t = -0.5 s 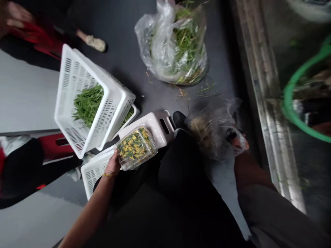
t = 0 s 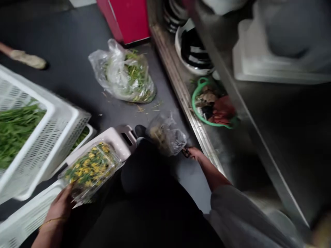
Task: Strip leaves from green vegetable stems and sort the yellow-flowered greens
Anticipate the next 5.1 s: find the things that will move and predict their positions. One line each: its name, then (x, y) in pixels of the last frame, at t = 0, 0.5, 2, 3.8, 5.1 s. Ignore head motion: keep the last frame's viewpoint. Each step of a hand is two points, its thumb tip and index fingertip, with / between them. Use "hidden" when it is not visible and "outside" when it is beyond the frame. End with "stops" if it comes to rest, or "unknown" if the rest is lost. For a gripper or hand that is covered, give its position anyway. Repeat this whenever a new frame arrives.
clear clamshell box of yellow-flowered greens: (92, 169) (94, 173) (91, 178) (98, 174) (98, 166)
black scissors: (186, 152) (212, 130) hidden hidden hidden
left hand: (75, 184)/(79, 183) (73, 196)/(73, 192) (78, 195)/(73, 192) (83, 191)/(82, 191) (105, 178)/(102, 165)
right hand: (188, 150)/(188, 153) (208, 135)/(212, 128) (111, 164)/(115, 167) (121, 166)/(122, 165) (120, 163)/(122, 160)

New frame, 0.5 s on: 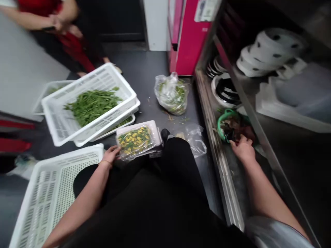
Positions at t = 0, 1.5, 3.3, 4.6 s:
clear clamshell box of yellow-flowered greens: (136, 141) (133, 143) (137, 142) (141, 137)
left hand: (121, 148)/(118, 148) (121, 151)/(115, 150) (125, 149)/(120, 152) (141, 147)/(142, 137)
right hand: (228, 139)/(231, 136) (150, 139)/(149, 143) (154, 144)/(155, 143) (154, 141)/(156, 140)

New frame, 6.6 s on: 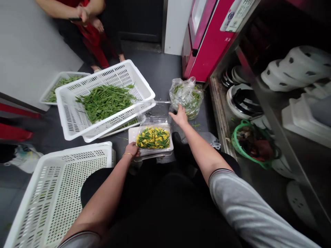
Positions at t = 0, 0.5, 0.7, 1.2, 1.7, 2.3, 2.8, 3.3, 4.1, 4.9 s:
clear clamshell box of yellow-flowered greens: (154, 138) (154, 142) (154, 141) (151, 141) (152, 142) stops
handful of yellow-flowered greens: hidden hidden hidden hidden hidden (147, 169) (143, 167) (140, 165) (137, 159) (142, 161)
left hand: (140, 148)/(141, 145) (136, 140)/(136, 136) (137, 136)/(136, 133) (136, 142)/(134, 142) (146, 155)/(145, 153) (147, 163)/(147, 162) (145, 156)/(146, 158) (144, 158)/(143, 159) (141, 151)/(140, 153) (146, 153)/(143, 154)
right hand: (171, 113)/(179, 104) (183, 122)/(183, 123) (187, 126)/(188, 124) (173, 138)/(171, 136) (169, 145)/(168, 146) (154, 165)/(155, 165) (161, 144)/(162, 144) (150, 158)/(153, 158) (149, 147)/(150, 145) (157, 151)/(157, 151)

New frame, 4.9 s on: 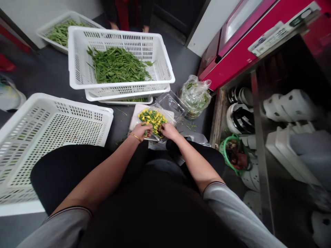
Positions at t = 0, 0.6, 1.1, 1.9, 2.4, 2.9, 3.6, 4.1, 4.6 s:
handful of yellow-flowered greens: (147, 132) (154, 133) (146, 130) (154, 140) (145, 132) (149, 131) (150, 129) (144, 129) (152, 130)
left hand: (153, 126)/(150, 127) (159, 136)/(158, 134) (153, 124)/(151, 124) (162, 144)/(156, 143) (153, 130)/(151, 130) (155, 126)/(152, 127) (158, 129)/(155, 130) (146, 123)/(151, 122) (159, 132)/(155, 129)
right hand: (161, 130)/(160, 131) (159, 131)/(163, 133) (163, 131)/(163, 132) (160, 139)/(161, 141) (160, 132)/(163, 133) (156, 130)/(156, 131) (156, 124)/(160, 126) (158, 132)/(160, 130) (161, 127)/(163, 129)

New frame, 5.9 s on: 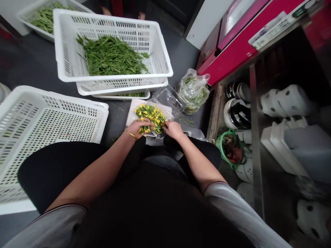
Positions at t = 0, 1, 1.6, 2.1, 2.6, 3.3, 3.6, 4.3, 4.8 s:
handful of yellow-flowered greens: (145, 128) (150, 133) (66, 108) (85, 133) stops
handful of yellow-flowered greens: hidden hidden hidden hidden (158, 143) (148, 130) (157, 131) (149, 136) (157, 135)
left hand: (151, 123)/(150, 122) (157, 128)/(154, 126) (83, 105)/(79, 103) (138, 123)/(137, 121) (161, 143)/(157, 146) (155, 122)/(155, 125) (160, 130)/(160, 131) (158, 130)/(155, 131) (161, 132)/(155, 134)
right hand: (163, 127)/(164, 127) (158, 131)/(159, 133) (166, 124)/(165, 124) (160, 127)/(160, 127) (158, 136)/(159, 139) (166, 113)/(166, 114) (162, 124)/(163, 128) (163, 118)/(165, 119) (159, 136)/(161, 139)

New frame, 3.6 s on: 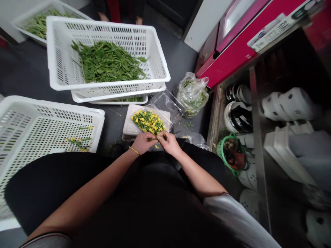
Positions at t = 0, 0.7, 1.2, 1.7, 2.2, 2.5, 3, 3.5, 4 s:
handful of yellow-flowered greens: (153, 141) (145, 147) (154, 145) (152, 143) (143, 145) (142, 143) (148, 138) (143, 144) (145, 148)
left hand: (157, 140)/(156, 141) (154, 140)/(151, 142) (157, 142)/(151, 144) (157, 145)/(154, 145) (151, 137)/(149, 139) (149, 134)/(149, 134) (154, 141)/(153, 138) (143, 138)/(145, 141) (153, 139)/(151, 141)
right hand: (158, 134)/(160, 137) (161, 125)/(162, 126) (156, 146)/(158, 149) (158, 147)/(160, 152) (162, 129)/(162, 130) (158, 132)/(159, 131) (157, 134)/(157, 134) (152, 143)/(160, 144) (157, 139)/(160, 144)

